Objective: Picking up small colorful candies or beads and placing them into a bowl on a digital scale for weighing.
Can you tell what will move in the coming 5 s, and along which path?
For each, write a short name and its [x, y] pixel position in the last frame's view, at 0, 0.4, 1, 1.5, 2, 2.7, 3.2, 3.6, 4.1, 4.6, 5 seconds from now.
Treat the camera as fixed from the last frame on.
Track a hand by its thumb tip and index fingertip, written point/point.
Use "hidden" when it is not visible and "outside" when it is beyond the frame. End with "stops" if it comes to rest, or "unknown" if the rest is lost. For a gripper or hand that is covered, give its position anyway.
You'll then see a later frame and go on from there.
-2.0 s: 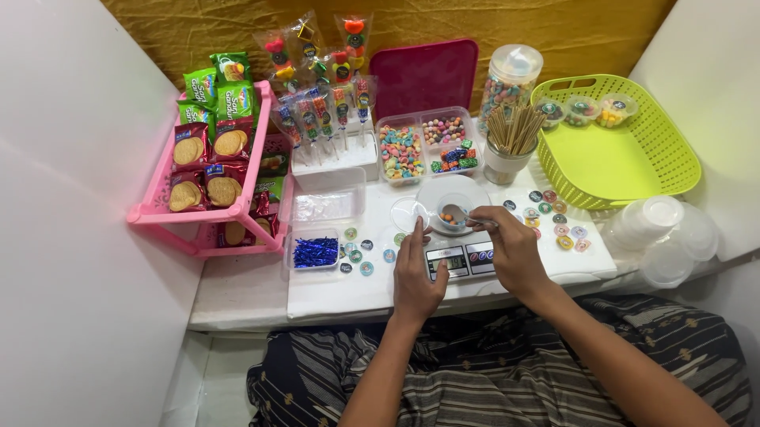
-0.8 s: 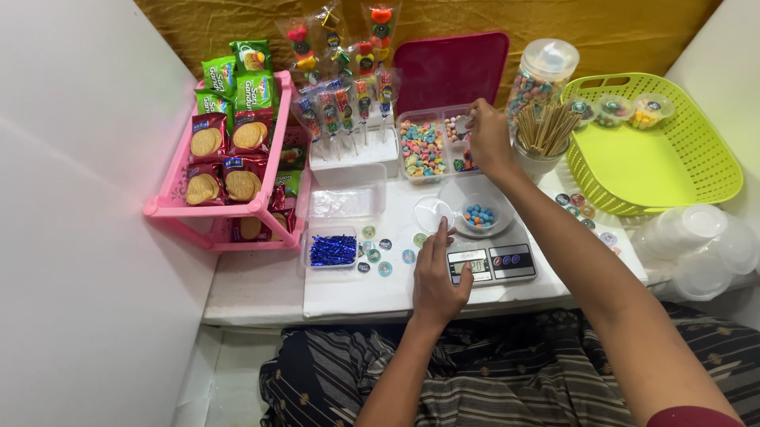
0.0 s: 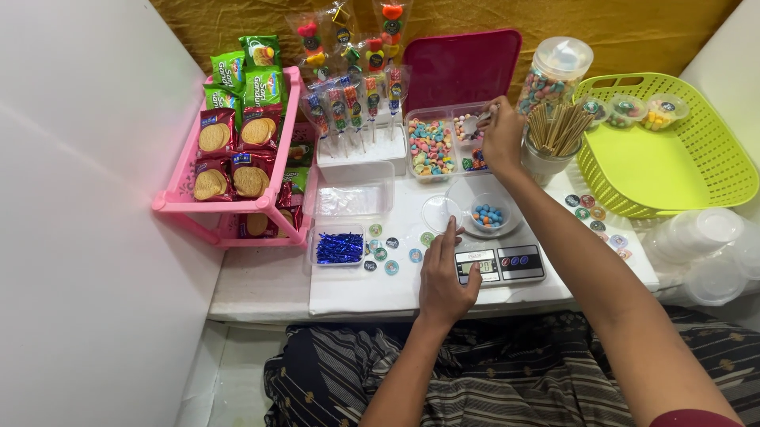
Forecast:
small metal spoon: [477, 121] [475, 122] [476, 125] [477, 131] [478, 129] [522, 203] [520, 228] [526, 234] stops
left hand: [475, 266]/[453, 217] [474, 266]/[454, 218] [474, 266]/[453, 218] [473, 264]/[451, 217] [472, 262]/[445, 215] [469, 265]/[434, 217] [472, 274]/[440, 228] [476, 273]/[449, 225] stops
right hand: [496, 106]/[483, 112] [492, 105]/[479, 112] [495, 109]/[483, 114] [501, 129]/[487, 125] [505, 134]/[490, 126] [571, 209]/[543, 198] [560, 229]/[534, 223] [562, 236]/[535, 229] [561, 231]/[535, 227] [563, 235]/[535, 232] [561, 237]/[535, 232]

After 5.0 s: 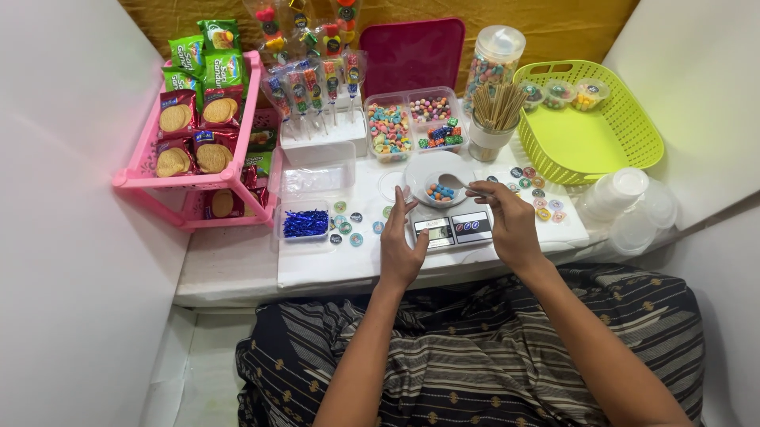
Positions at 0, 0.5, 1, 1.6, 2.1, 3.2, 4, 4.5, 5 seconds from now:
small metal spoon: [463, 186] [450, 193] [449, 191] [451, 114] [427, 95] [428, 90] [428, 110] [429, 104] [429, 102]
right hand: [491, 190]/[470, 187] [480, 196]/[461, 192] [481, 196]/[461, 193] [470, 108]/[456, 109] [428, 88]/[429, 87] [420, 65]/[429, 73] [432, 110]/[429, 110] [438, 105]/[431, 102] [433, 103]/[425, 102]

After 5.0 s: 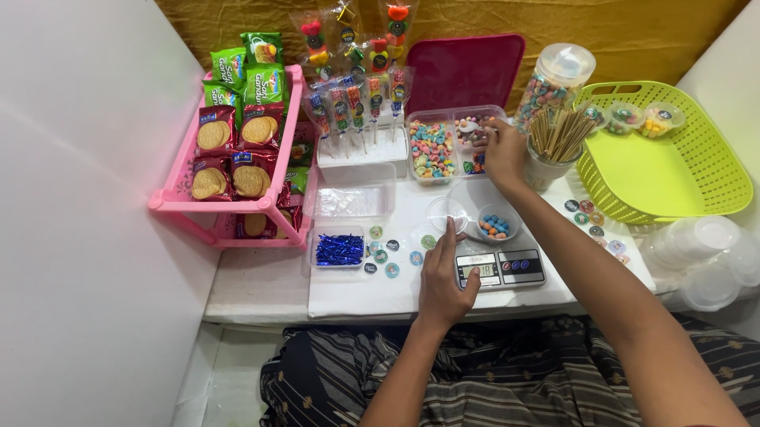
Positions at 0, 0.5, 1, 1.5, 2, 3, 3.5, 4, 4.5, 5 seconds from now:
small metal spoon: [480, 128] [474, 123] [477, 124] [521, 180] [531, 217] [521, 232] [542, 214] hidden hidden hidden
right hand: [484, 130]/[474, 127] [485, 124]/[475, 121] [497, 131]/[486, 121] [563, 186]/[543, 175] [575, 218]/[558, 213] [547, 245]/[532, 239] [558, 216]/[544, 211] [508, 97]/[508, 98] [485, 101]/[497, 100] [490, 106]/[495, 106]

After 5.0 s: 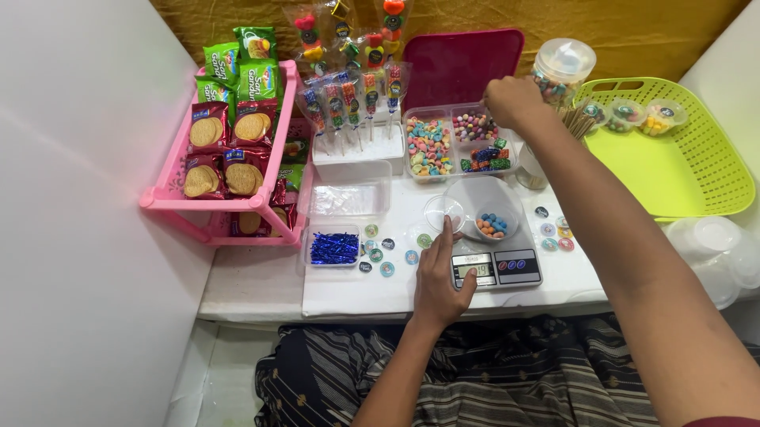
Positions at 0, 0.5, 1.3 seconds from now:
small metal spoon: hidden [488, 108] [484, 124]
right hand: [486, 105]/[492, 105] [500, 97]/[490, 99] [493, 122]/[500, 120]

